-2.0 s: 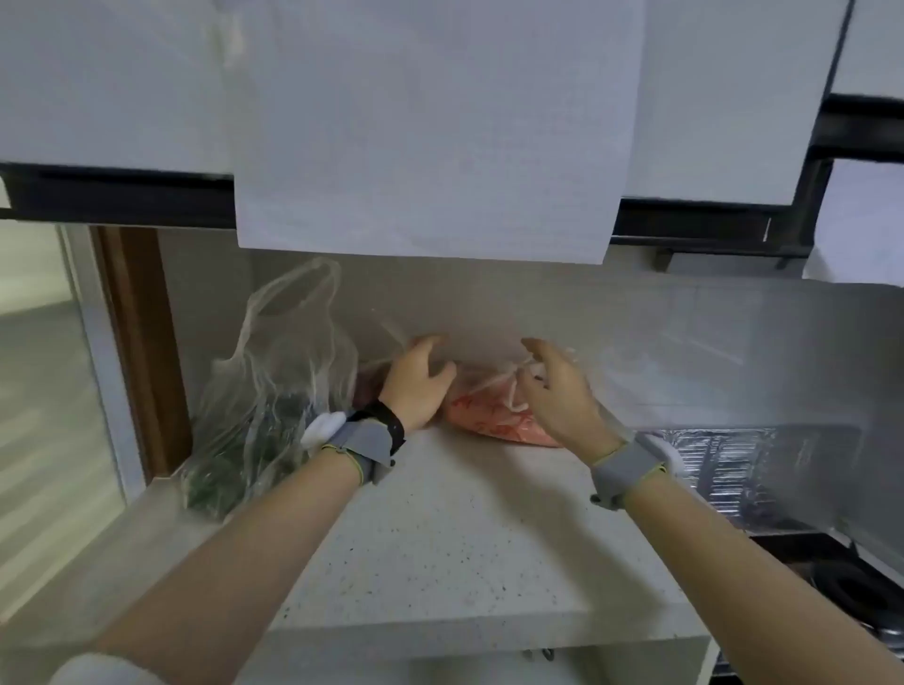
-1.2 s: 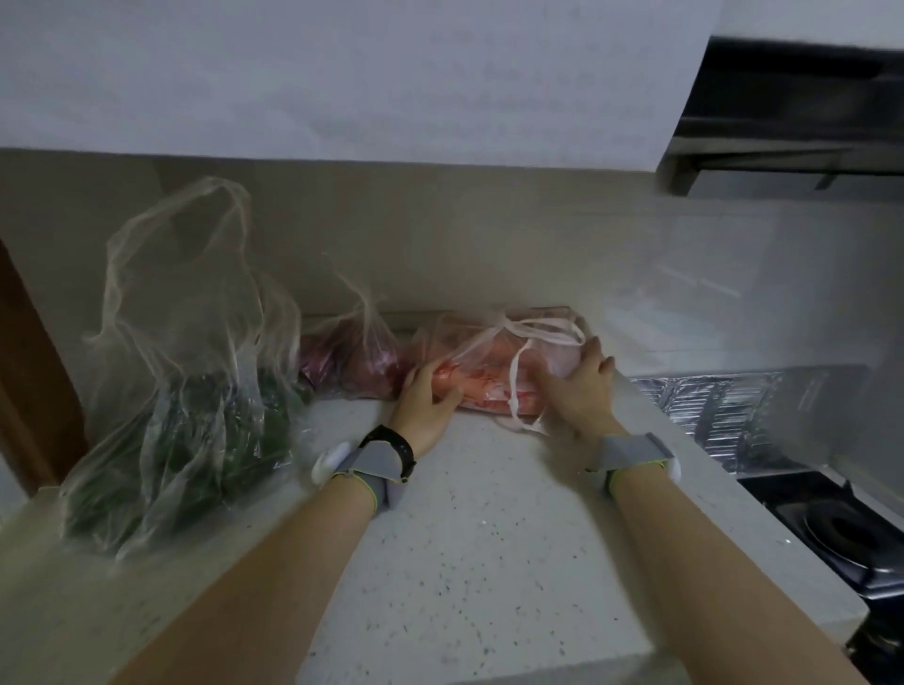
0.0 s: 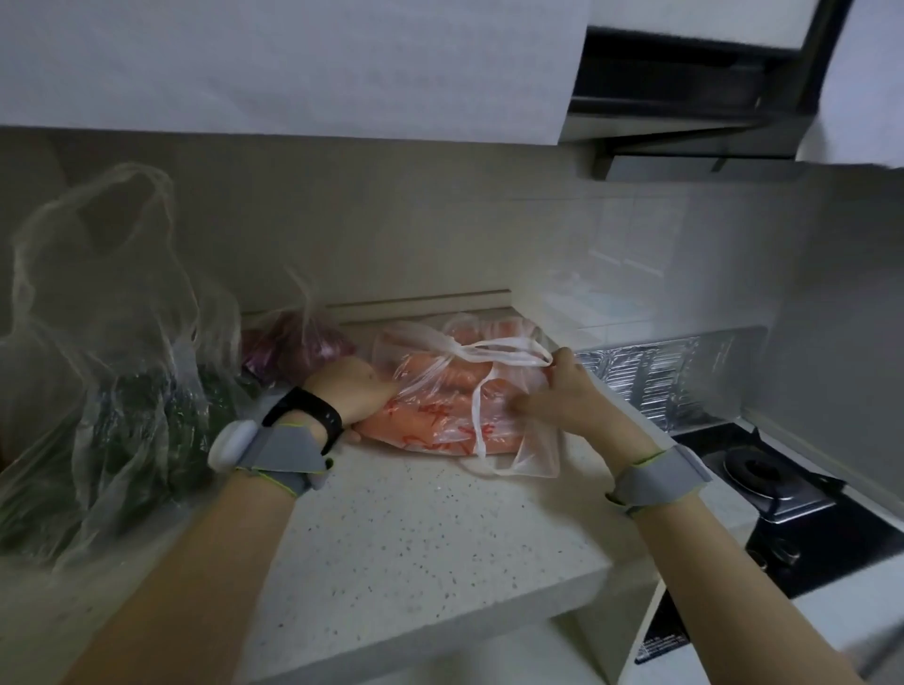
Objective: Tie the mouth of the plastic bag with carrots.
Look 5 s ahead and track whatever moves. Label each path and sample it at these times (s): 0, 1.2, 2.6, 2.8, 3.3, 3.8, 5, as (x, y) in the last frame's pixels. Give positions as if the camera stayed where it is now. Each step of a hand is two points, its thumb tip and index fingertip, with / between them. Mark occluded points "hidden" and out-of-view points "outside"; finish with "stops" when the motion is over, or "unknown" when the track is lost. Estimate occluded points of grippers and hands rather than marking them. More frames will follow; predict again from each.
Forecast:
left hand: (404, 377)/(381, 406) (386, 286)/(405, 312) (460, 280)/(487, 317) (454, 285)/(451, 324) (420, 298)/(433, 313) (422, 332)/(426, 325) (363, 308)/(376, 298)
right hand: (506, 398)/(543, 366) (544, 270)/(520, 311) (452, 227)/(440, 217) (473, 299)/(491, 311) (421, 328)/(426, 353) (438, 334)/(436, 300) (505, 288)/(505, 282)

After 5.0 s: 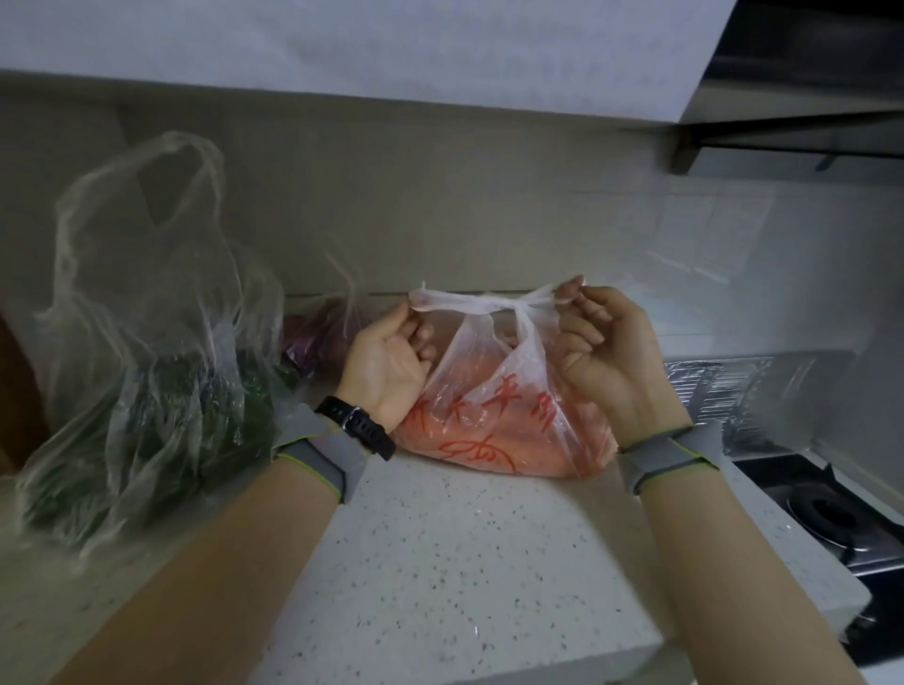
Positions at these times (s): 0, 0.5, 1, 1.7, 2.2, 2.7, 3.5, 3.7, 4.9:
plastic bag of carrots: (501, 417) (499, 418) (508, 412) (504, 415) (504, 416) (513, 417) (516, 416) (528, 417) (518, 415)
left hand: (412, 303)/(427, 294) (438, 326)/(443, 344) (386, 325)/(374, 339) (468, 339)/(458, 301) (478, 353)/(477, 346) (475, 302)/(495, 334) (495, 312)/(504, 332) (514, 317)/(524, 342) (495, 330)/(495, 345)
right hand: (573, 293)/(574, 287) (565, 299)/(529, 279) (608, 336)/(624, 331) (549, 312)/(578, 301) (503, 328)/(495, 359) (502, 316)/(494, 324) (549, 326)/(545, 317) (566, 319)/(559, 302) (537, 340)/(537, 362)

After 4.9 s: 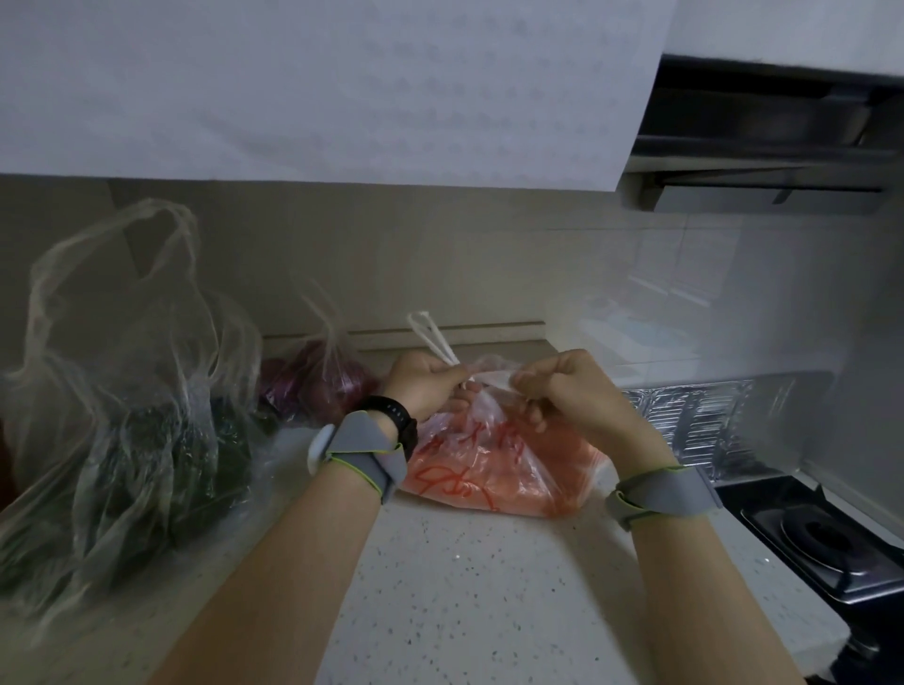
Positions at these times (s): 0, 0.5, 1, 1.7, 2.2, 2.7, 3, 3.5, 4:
plastic bag of carrots: (497, 455) (502, 458) (500, 452) (507, 454) (501, 450) (487, 458) (475, 466) (465, 474) (452, 478)
left hand: (473, 369)/(472, 385) (500, 393)/(514, 391) (468, 385)/(476, 383) (460, 383)/(461, 376) (456, 391)/(466, 383) (459, 399)/(457, 399) (453, 407)/(452, 406) (458, 410)/(458, 403) (453, 385)/(453, 420)
right hand: (512, 379)/(513, 402) (489, 408)/(492, 431) (482, 370)/(462, 375) (466, 388)/(455, 396) (455, 396)/(458, 397) (478, 377)/(474, 381) (482, 382)/(495, 373) (455, 378)/(465, 391) (472, 387)/(472, 390)

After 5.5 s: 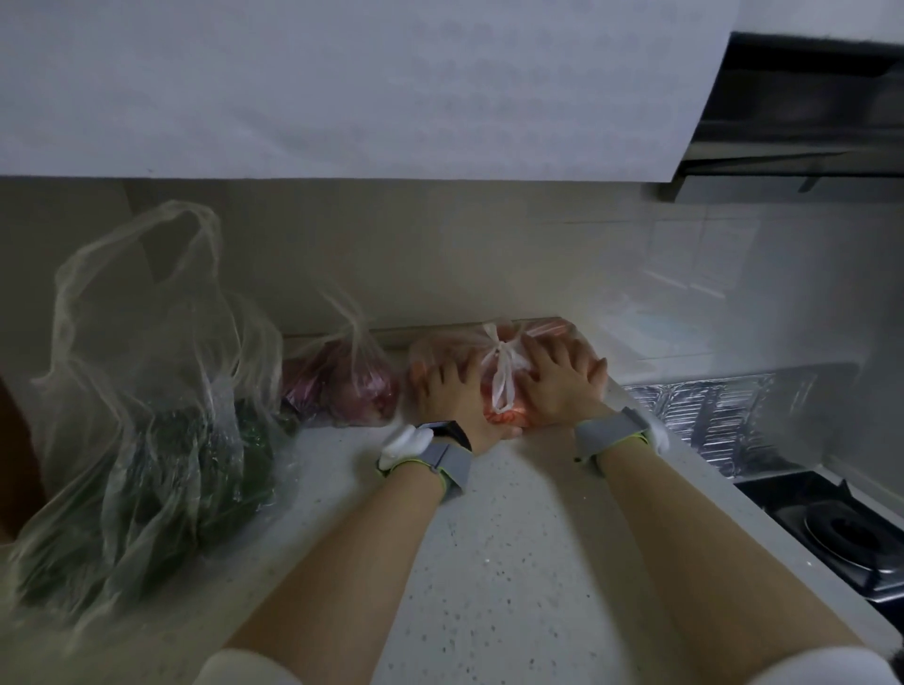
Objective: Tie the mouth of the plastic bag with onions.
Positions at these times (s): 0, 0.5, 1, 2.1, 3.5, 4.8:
plastic bag of red onions: (342, 381) (356, 384) (362, 387) (380, 446) (392, 453) (394, 466)
left hand: (523, 432)/(477, 351) (367, 359)/(315, 335) (330, 351)/(331, 360) (328, 391)/(338, 387) (347, 303)/(383, 301) (382, 347)/(393, 390)
right hand: (519, 370)/(527, 335) (522, 377)/(540, 347) (427, 406)/(416, 378) (445, 328)/(441, 368) (474, 319)/(454, 332) (441, 362)/(434, 383)

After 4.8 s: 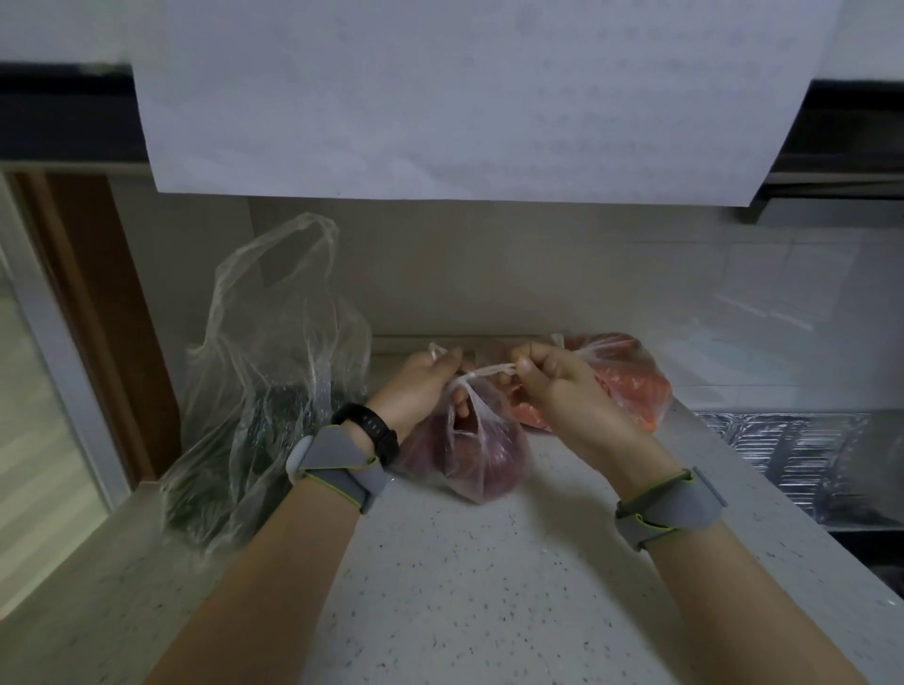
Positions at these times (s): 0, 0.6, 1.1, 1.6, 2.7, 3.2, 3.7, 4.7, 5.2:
plastic bag of red onions: (470, 446) (452, 450) (456, 452) (463, 450) (472, 450) (477, 462) (479, 470) (502, 463) (504, 467)
left hand: (460, 346)/(468, 384) (457, 394)/(468, 395) (439, 412)/(467, 408) (440, 401)/(449, 397) (381, 390)/(372, 408) (422, 371)/(439, 350) (458, 386)/(460, 337) (478, 392)/(491, 401) (501, 406)/(486, 432)
right hand: (514, 362)/(507, 380) (461, 399)/(486, 395) (487, 401)/(490, 406) (486, 390)/(506, 424) (533, 389)/(545, 389) (533, 349)/(520, 355) (461, 418)/(491, 332) (508, 358)/(504, 343) (525, 353)/(514, 364)

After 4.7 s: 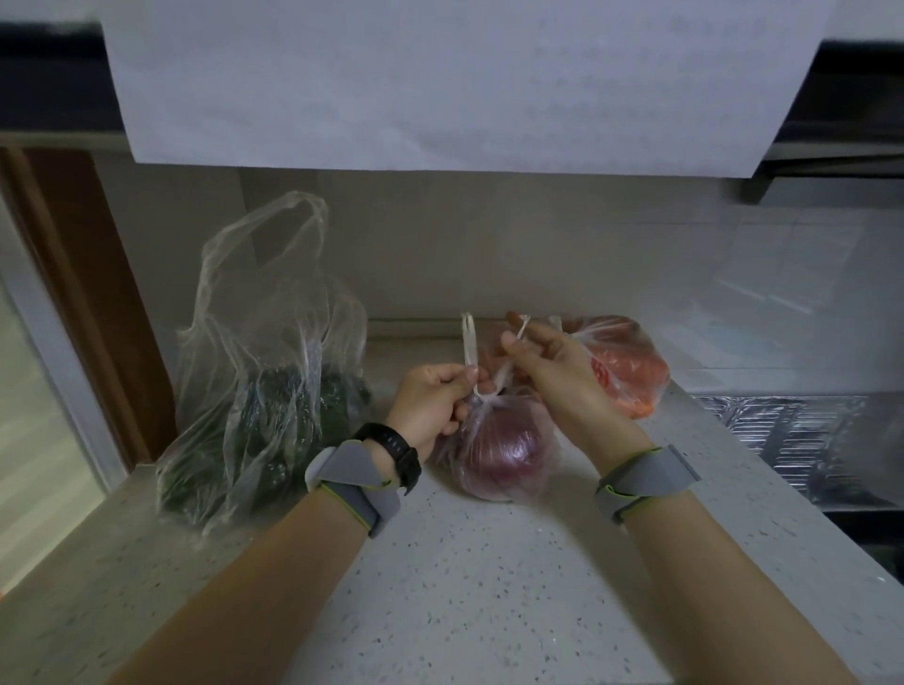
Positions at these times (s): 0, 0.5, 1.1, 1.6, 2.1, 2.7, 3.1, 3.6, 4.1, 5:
plastic bag of red onions: (497, 443) (499, 447) (501, 448) (492, 451) (495, 448) (492, 459) (460, 469) stops
left hand: (473, 373)/(486, 382) (496, 387)/(480, 413) (489, 363)/(486, 404) (495, 384)/(491, 395) (487, 396)/(495, 389) (466, 393)/(482, 378) (443, 400)/(441, 396) (442, 402)/(441, 397) (439, 402)/(447, 395) (414, 348)/(409, 313)
right hand: (503, 338)/(499, 324) (520, 333)/(509, 344) (520, 373)/(521, 378) (503, 413)/(500, 419) (504, 366)/(484, 365) (495, 377)/(479, 389) (452, 401)/(446, 398) (443, 402)/(449, 397) (457, 407)/(457, 410) (500, 371)/(494, 382)

